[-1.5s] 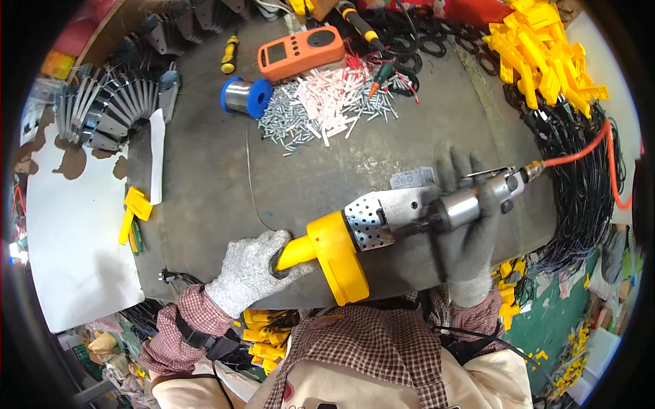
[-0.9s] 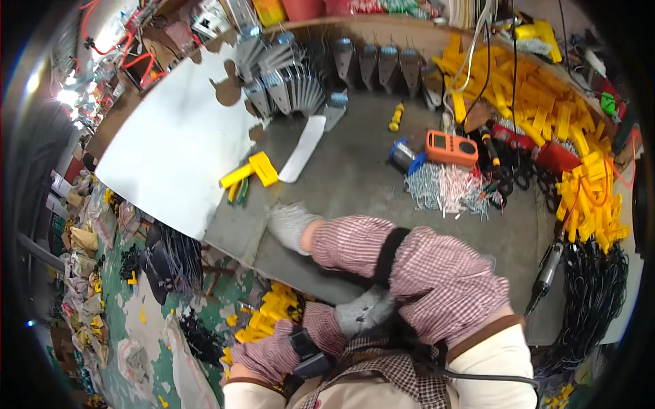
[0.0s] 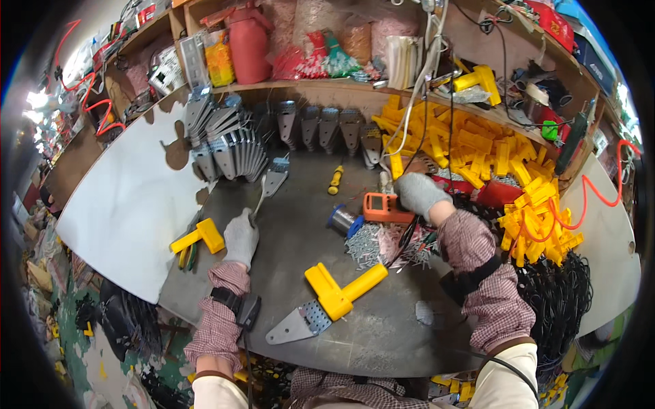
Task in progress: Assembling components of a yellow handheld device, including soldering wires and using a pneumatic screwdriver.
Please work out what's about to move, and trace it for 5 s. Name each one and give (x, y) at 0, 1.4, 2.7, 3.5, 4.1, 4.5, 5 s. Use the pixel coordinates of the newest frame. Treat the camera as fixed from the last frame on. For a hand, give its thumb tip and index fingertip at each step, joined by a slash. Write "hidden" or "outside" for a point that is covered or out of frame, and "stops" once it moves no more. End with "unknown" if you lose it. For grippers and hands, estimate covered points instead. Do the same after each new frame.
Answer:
assembled yellow device with metal blade: (325, 299) (325, 299) (326, 298) (198, 381) hidden hidden hidden
white sheet of green stickers: (260, 199) (288, 230) (285, 238) stops
perforated metal heating blade: (275, 177) (275, 177) (275, 177) (275, 177) (275, 177) (268, 161) (407, 311)
left hand: (258, 221)/(250, 213) (272, 246)/(265, 230) (325, 340)/(320, 299) (231, 395)/(234, 382) (257, 387)/(262, 388) (277, 168)/(280, 153) (356, 307)/(364, 289)
right hand: (402, 195)/(403, 193) (326, 246)/(331, 240) (399, 205)/(398, 197) (379, 382)/(347, 363) (346, 370)/(330, 355) (379, 351)/(375, 334) (422, 373)/(404, 367)

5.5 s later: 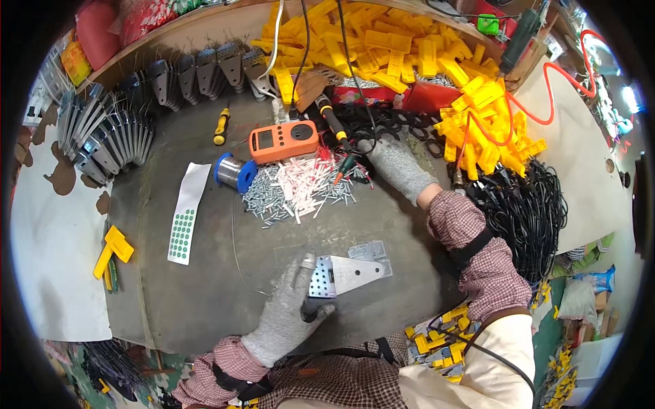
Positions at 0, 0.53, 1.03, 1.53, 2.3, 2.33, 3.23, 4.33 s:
perforated metal heating blade: (343, 275) (354, 274) (365, 272) (339, 279) (335, 278) stops
black gasket ring: hidden (260, 288) (280, 295) (300, 293) (301, 286) (301, 286) hidden hidden
left hand: (329, 313)/(305, 255) (277, 307)/(260, 263) (306, 317)/(290, 269) (315, 314)/(308, 262) (277, 300)/(270, 262) (268, 297)/(265, 266) (301, 342)/(299, 283) (292, 347)/(303, 289)
right hand: (374, 153)/(369, 147) (292, 284)/(280, 268) (304, 299)/(299, 282) (405, 173)/(405, 146) (363, 304)/(363, 237) (361, 300)/(366, 232) (348, 185)/(348, 175) (353, 218)/(346, 209)

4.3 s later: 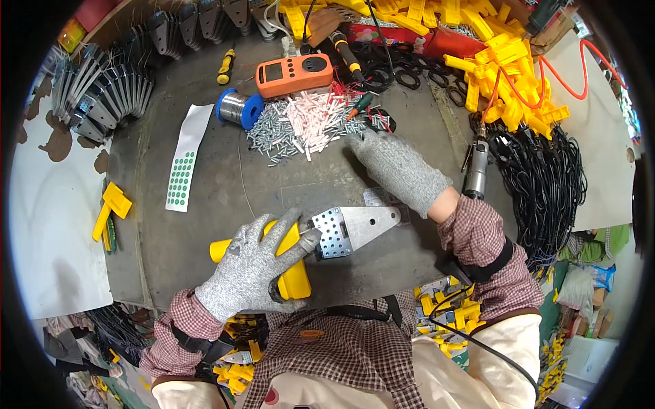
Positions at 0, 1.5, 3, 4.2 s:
silver pneumatic screwdriver: (476, 172) (476, 172) (478, 177) (403, 190)
yellow plastic handle shell: (278, 258) (291, 267) (297, 270) (300, 270)
left hand: (299, 302)/(315, 235) (310, 308)/(321, 248) (315, 308)/(327, 248) (325, 308)/(338, 247)
right hand: (373, 159)/(365, 148) (355, 131)/(363, 124) (464, 181)/(492, 156) (423, 168)/(414, 158)

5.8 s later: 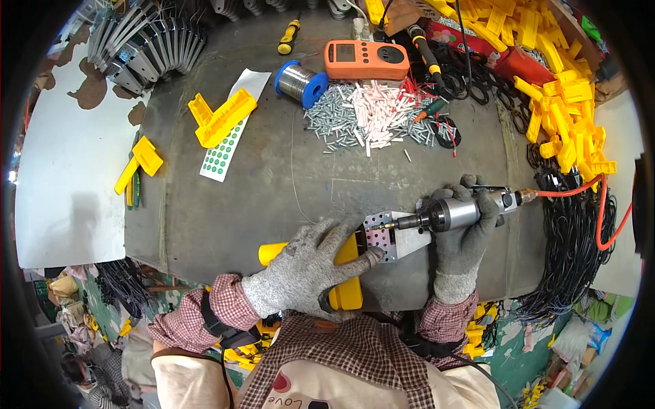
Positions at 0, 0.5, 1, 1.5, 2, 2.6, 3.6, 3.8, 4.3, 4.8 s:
silver pneumatic screwdriver: (458, 213) (462, 215) (455, 228) (457, 229) (535, 192) (537, 185) stops
perforated metal heating blade: (394, 235) (393, 231) (387, 229) (392, 228) (357, 222) (313, 217) (328, 250) (315, 253) (324, 256) (324, 256)
black gasket ring: (361, 240) (358, 237) hidden hidden hidden (343, 217) (342, 240) (331, 251) (343, 257) (343, 257)
yellow plastic handle shell: (333, 266) (333, 266) (333, 267) (335, 267) (413, 272) (397, 232) (377, 240) (366, 252) (374, 260) (374, 260)
black power cord: hidden hidden hidden hidden hidden hidden (509, 148) (506, 175) (510, 185) (498, 182)
white insulating sleeve: hidden hidden hidden hidden hidden hidden hidden hidden (413, 218) (361, 178)
left hand: (348, 315)/(374, 255) (349, 305)/(373, 247) (344, 306)/(365, 235) (348, 309)/(366, 237) (356, 225)/(328, 248) (321, 135)/(330, 124) (330, 214)/(337, 210) (320, 224)/(327, 219) (415, 220)/(423, 208) (355, 180)/(373, 169)
right hand: (483, 196)/(476, 179) (488, 199)/(485, 183) (481, 213)/(478, 193) (480, 213)/(477, 193) (533, 188)/(547, 174) (489, 239)/(487, 225) (517, 153)/(521, 136) (515, 238)/(503, 214) (439, 219)/(435, 205) (403, 204)/(400, 184)

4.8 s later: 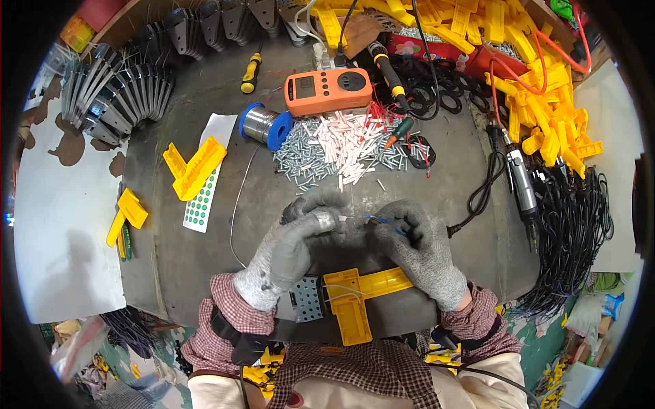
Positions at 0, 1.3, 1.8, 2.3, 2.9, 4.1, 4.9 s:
white insulating sleeve: (336, 218) hidden hidden (373, 221) (369, 232) (358, 254) hidden
left hand: (329, 221)/(347, 207) (352, 240)/(356, 221) (361, 249)/(364, 228) (345, 209)/(344, 189) (298, 165)/(294, 153) (343, 236)/(344, 226) (366, 252)/(368, 233)
right hand: (382, 236)/(377, 216) (375, 237)/(378, 225) (376, 235)/(380, 225) (388, 221)/(388, 203) (383, 229)/(385, 218) (369, 247)/(376, 237) (394, 235)/(377, 206)

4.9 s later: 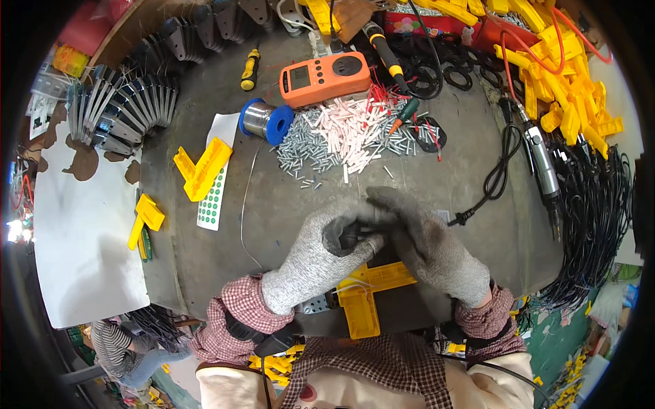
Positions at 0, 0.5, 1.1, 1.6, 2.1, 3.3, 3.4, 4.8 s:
black power cord: (494, 184) (493, 182) (501, 189) (510, 204) (495, 215) (475, 215) (477, 214) (459, 223)
small red-sleeved indicator lead: (438, 148) (438, 148) (413, 192) (386, 235) (385, 246) hidden hidden (351, 251)
left hand: (371, 245)/(373, 225) (331, 225)/(331, 237) (425, 158)/(438, 153) (355, 270)/(381, 266) (352, 278)/(375, 279) (348, 303)/(343, 287) (349, 303)/(345, 285) (347, 262)/(343, 249)
right hand: (401, 226)/(381, 196) (392, 242)/(381, 219) (403, 236)/(394, 234) (425, 189)/(410, 191) (393, 224)/(387, 223) (375, 278)/(369, 262) (377, 276)/(370, 262) (369, 247)/(363, 240)

